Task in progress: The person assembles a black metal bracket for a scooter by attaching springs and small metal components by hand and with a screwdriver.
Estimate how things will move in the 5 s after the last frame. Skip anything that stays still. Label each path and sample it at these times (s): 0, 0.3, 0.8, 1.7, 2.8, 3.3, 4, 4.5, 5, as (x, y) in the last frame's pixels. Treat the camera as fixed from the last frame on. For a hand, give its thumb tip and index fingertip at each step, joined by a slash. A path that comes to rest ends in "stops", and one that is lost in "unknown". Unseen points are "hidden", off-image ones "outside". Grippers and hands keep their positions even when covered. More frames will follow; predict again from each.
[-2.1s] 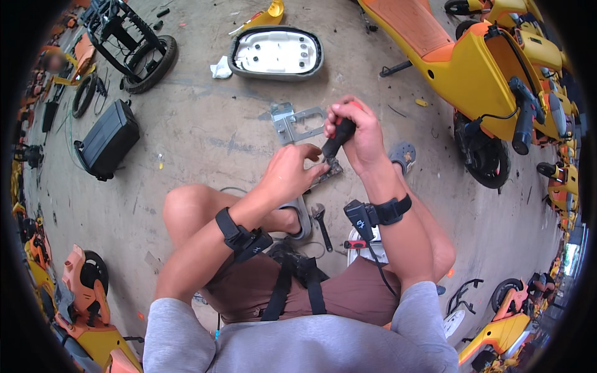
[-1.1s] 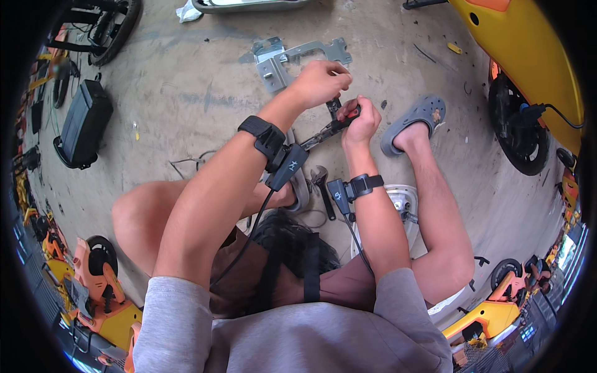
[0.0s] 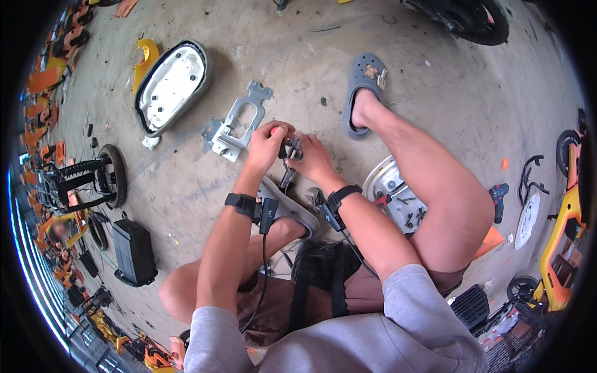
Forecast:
red and black screwdriver: (284, 149) (284, 149) (284, 149) (274, 147) (287, 160) (282, 150) (291, 156) (287, 146) (283, 136)
left hand: (283, 127)/(291, 128) (284, 129)/(293, 127) (287, 134)/(289, 126) (272, 122)/(277, 122) (290, 138)/(294, 139) (284, 126)/(288, 126) (293, 144)/(299, 145) (293, 134)/(297, 136) (287, 105)/(292, 106)
right hand: (292, 160)/(299, 130) (297, 164)/(297, 141) (304, 151)/(305, 136) (294, 133)/(298, 135) (294, 150)/(297, 145) (294, 148)/(294, 146) (304, 140)/(307, 136) (289, 139)/(292, 137) (289, 139)/(290, 133)

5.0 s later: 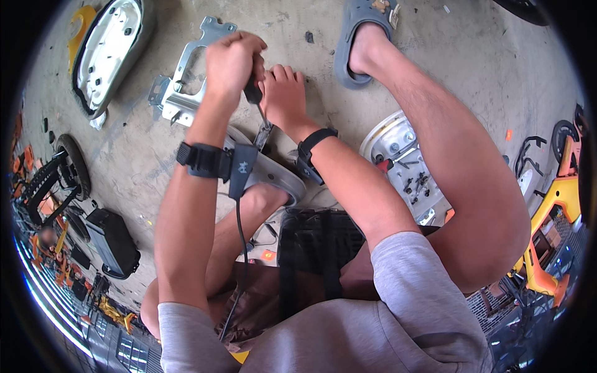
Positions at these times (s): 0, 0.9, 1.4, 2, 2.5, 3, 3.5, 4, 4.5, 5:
red and black screwdriver: (253, 91) (209, 141) (224, 125) (243, 125) (243, 115) (227, 121) (212, 127) (219, 87) (137, 316) (104, 354)
black metal bracket: (264, 131) (267, 112) (267, 110) (266, 109) (268, 108) (267, 122) (260, 113) (257, 102) (256, 99) (270, 97)
left hand: (257, 45)/(264, 47) (189, 111)/(195, 105) (206, 97)/(212, 94) (231, 101)/(238, 97) (237, 74)/(246, 76) (245, 87)/(255, 85) (225, 113)/(232, 110) (213, 32)/(220, 35) (81, 302)/(78, 295) unknown
right hand: (262, 89)/(263, 80) (271, 110)/(265, 107) (268, 113)/(262, 110) (269, 114)/(262, 112) (277, 95)/(276, 88) (274, 70)/(273, 65) (267, 71)/(265, 66) (269, 108)/(266, 89) (254, 101)/(269, 95) (272, 101)/(280, 93)

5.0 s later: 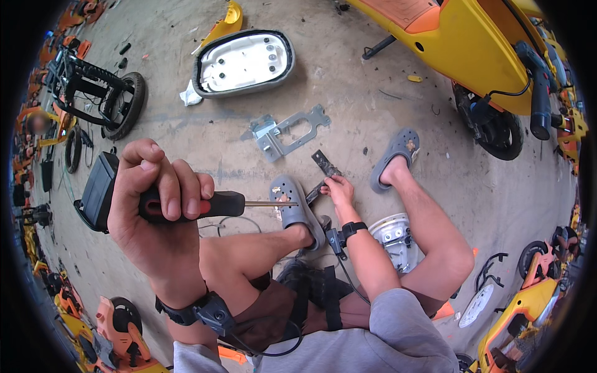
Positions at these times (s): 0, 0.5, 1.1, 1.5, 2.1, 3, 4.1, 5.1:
red and black screwdriver: (216, 204) (212, 205) (236, 206) (239, 208) (250, 213) (237, 215) (229, 218) (250, 215)
left hand: (139, 160)/(152, 144) (135, 163)/(146, 148) (158, 164)/(169, 149) (160, 163)/(172, 146) (176, 171)/(186, 156) (165, 172)/(179, 155) (166, 172)/(185, 160) (188, 174)/(195, 167)
right hand: (325, 178)/(330, 176) (322, 179)/(328, 182) (324, 176)/(330, 176) (323, 177)/(334, 170) (317, 182)/(324, 184) (315, 173)/(313, 176) (325, 185)/(326, 180) (328, 177)/(330, 178)

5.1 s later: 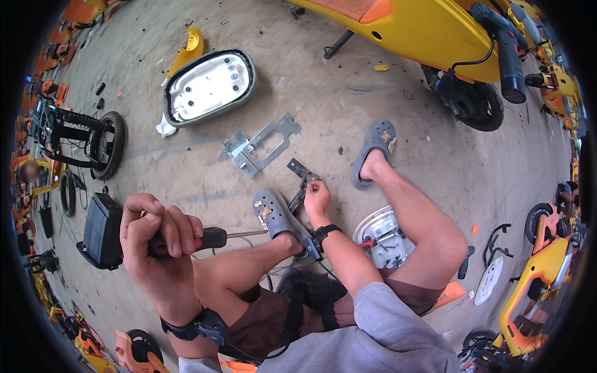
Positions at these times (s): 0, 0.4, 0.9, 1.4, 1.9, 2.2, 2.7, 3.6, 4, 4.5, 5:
red and black screwdriver: (207, 239) (224, 221) (364, 167) (349, 191) (338, 178) (324, 181) (318, 179) (299, 185) (292, 188) hidden hidden
black metal bracket: (303, 181) (310, 235) (310, 235) (306, 179) (303, 176) (304, 175) (303, 174) (303, 173) (293, 177) (301, 173) (305, 169)
left hand: (150, 212)/(155, 205) (230, 197)/(236, 187) (273, 164)/(279, 162) (306, 188)/(298, 189) (309, 181)/(306, 188) (310, 182)/(308, 188) (311, 181)/(307, 187) (303, 181)/(299, 186) (300, 190)/(289, 190) (308, 183)/(296, 181) (311, 182)/(299, 182)
right hand: (310, 183)/(312, 183) (283, 192)/(271, 167) (346, 171)/(345, 169) (344, 188)/(348, 186) (341, 187)/(344, 180) (325, 186)/(330, 183) (317, 185)/(325, 182) (301, 181)/(293, 181) (293, 190)/(299, 180) (307, 183)/(305, 169) (303, 180)/(305, 167)

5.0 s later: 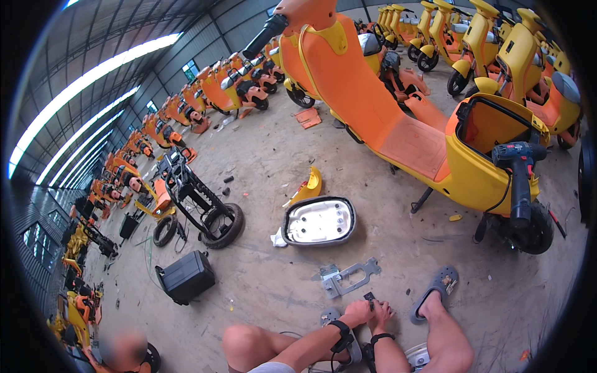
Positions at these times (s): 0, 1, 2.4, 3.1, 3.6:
black metal bracket: (370, 300) (374, 312) (376, 312) (375, 310) (360, 307)
left hand: (373, 311)/(364, 311) (368, 314)/(363, 310) (367, 318)/(361, 315) (368, 319)/(362, 315) (356, 314)/(351, 312)
right hand: (369, 311)/(374, 301) (372, 315)/(380, 310) (380, 315)/(384, 318) (374, 315)/(378, 319) (365, 311)/(369, 312)

